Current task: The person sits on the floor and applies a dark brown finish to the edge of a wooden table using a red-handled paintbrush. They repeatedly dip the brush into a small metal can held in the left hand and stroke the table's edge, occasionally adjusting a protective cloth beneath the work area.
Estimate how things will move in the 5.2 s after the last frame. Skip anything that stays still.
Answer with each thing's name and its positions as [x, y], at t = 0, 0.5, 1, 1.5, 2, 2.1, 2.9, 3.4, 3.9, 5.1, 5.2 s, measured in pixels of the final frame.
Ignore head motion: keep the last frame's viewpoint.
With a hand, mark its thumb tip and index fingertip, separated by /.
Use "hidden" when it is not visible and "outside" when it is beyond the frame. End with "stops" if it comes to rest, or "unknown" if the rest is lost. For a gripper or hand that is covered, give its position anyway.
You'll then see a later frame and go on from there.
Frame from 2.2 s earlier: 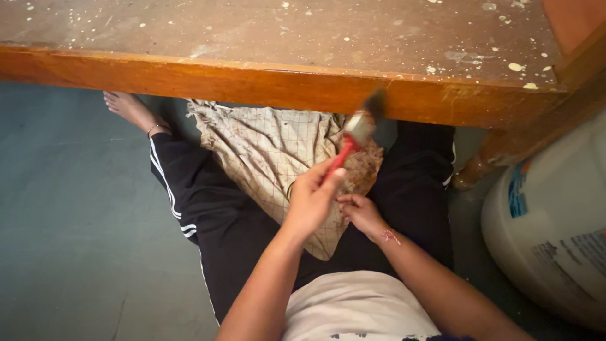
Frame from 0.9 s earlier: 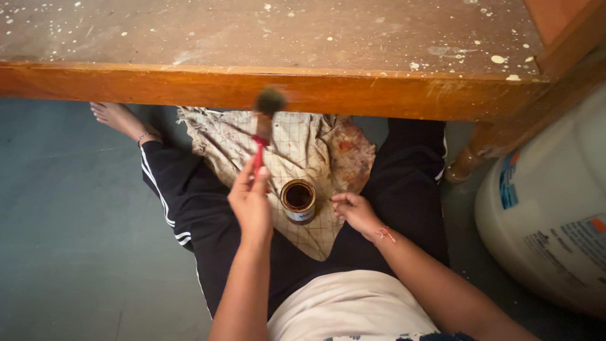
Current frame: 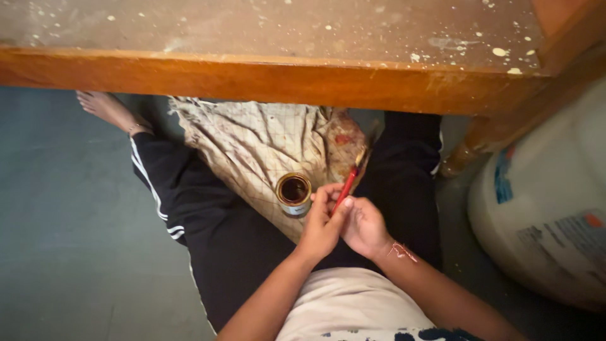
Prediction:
red-handled paintbrush: [355, 169] [373, 166] [384, 126] [365, 144] [352, 167] [352, 149] [374, 141] [373, 150] [392, 150] [349, 141] [347, 157]
left hand: [350, 203]/[344, 188] [287, 190]/[294, 201] [263, 193]/[281, 215] [270, 193]/[281, 208] [266, 194]/[280, 207] [267, 194]/[280, 207] [266, 195]/[278, 205] stops
right hand: [349, 200]/[325, 195] [352, 200]/[347, 204] [368, 156]/[368, 170] [362, 172]/[359, 188] [351, 181]/[351, 194] [353, 176]/[351, 190] [370, 173]/[364, 188] [373, 178]/[368, 195] [387, 182]/[382, 198] [349, 172]/[343, 187] [348, 182]/[344, 197]

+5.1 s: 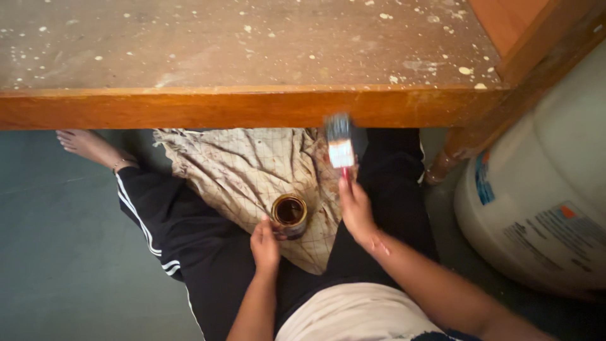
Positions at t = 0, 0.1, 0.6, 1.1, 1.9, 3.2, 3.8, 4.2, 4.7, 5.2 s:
red-handled paintbrush: [342, 154] [341, 170] [363, 170] [372, 160] [402, 135] [388, 173] [397, 167] [402, 142] [388, 155] [397, 162]
left hand: [264, 218]/[278, 226] [265, 218]/[277, 225] [265, 215]/[278, 224] [265, 215]/[278, 224] [253, 210]/[269, 218] [252, 240]/[271, 248] [259, 208]/[277, 216] [255, 216]/[272, 224] stops
right hand: [344, 184]/[341, 198] [345, 194]/[342, 209] [363, 194]/[362, 208] [370, 186]/[366, 200] [403, 171]/[408, 168] [394, 209]/[401, 200] [406, 200]/[410, 194] [408, 179]/[412, 174] [386, 189]/[386, 192] [390, 191]/[384, 199]

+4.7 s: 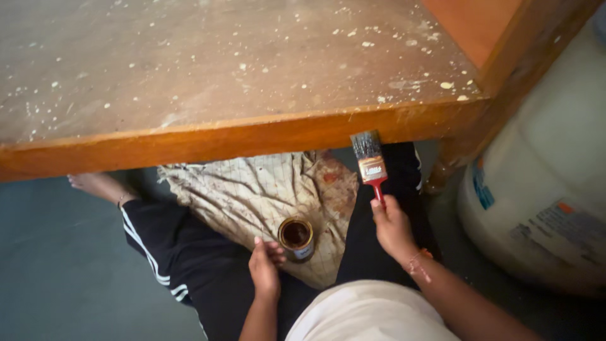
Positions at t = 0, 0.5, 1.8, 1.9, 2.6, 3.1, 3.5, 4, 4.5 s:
red-handled paintbrush: [372, 170] [382, 175] [408, 148] [415, 139] [381, 170] [383, 154] [387, 144] [390, 145] [363, 151]
right hand: [374, 201]/[375, 203] [379, 202]/[375, 211] [404, 186]/[391, 202] [404, 180]/[391, 195] [381, 192]/[375, 207] [387, 185]/[381, 199] [390, 182]/[382, 195] [389, 185]/[381, 194] [368, 188]/[367, 195]

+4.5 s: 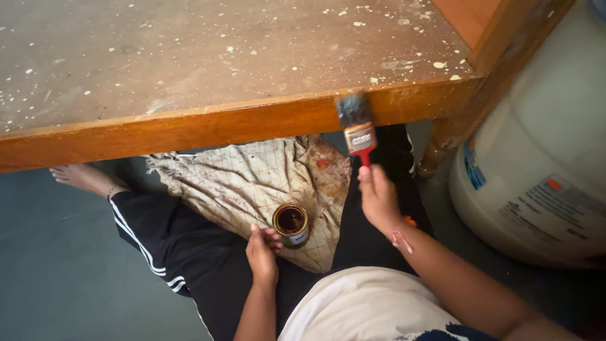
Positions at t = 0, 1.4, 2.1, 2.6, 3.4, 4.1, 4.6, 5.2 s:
red-handled paintbrush: [360, 137] [362, 136] [364, 157] [353, 168] [354, 148] [374, 154] [381, 154] [446, 134]
right hand: [365, 175]/[363, 182] [369, 171]/[365, 179] [366, 180]/[362, 194] [360, 188]/[359, 199] [359, 175]/[359, 181] [378, 185]/[372, 197] [383, 187]/[377, 195] [409, 163]/[412, 155]

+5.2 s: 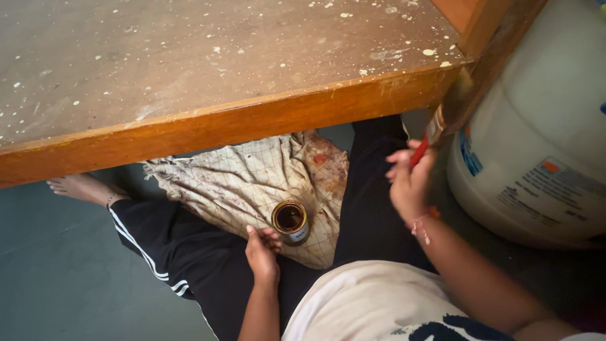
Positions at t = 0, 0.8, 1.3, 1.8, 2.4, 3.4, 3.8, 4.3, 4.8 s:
red-handled paintbrush: [437, 125] [376, 155] [378, 152] [385, 137] [382, 139] [378, 115] [335, 160] [342, 164] [383, 144]
right hand: [402, 156]/[404, 148] [370, 183]/[375, 176] [379, 179]/[375, 184] [384, 163]/[385, 170] [383, 163]/[383, 171] [374, 149]/[374, 149] [346, 188]/[351, 191] [349, 188]/[356, 194] [385, 171]/[387, 177]

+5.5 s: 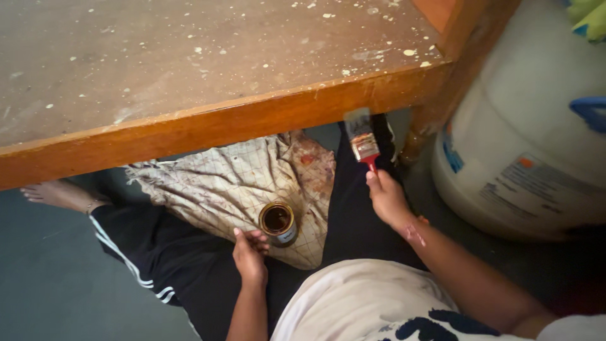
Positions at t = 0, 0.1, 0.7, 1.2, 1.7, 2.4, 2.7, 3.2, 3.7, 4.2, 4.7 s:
red-handled paintbrush: [365, 147] [370, 134] [371, 137] [368, 147] [381, 143] [372, 140] [407, 121] [382, 135] [375, 125] [404, 120] [378, 116]
right hand: [369, 174]/[368, 183] [375, 166]/[374, 174] [372, 167]/[376, 175] [366, 178]/[372, 185] [377, 169]/[376, 170] [376, 159]/[375, 168] [400, 146]/[392, 150] [384, 153]/[384, 160] [376, 142]/[381, 144] [395, 138]/[394, 136] [382, 135]/[390, 138]

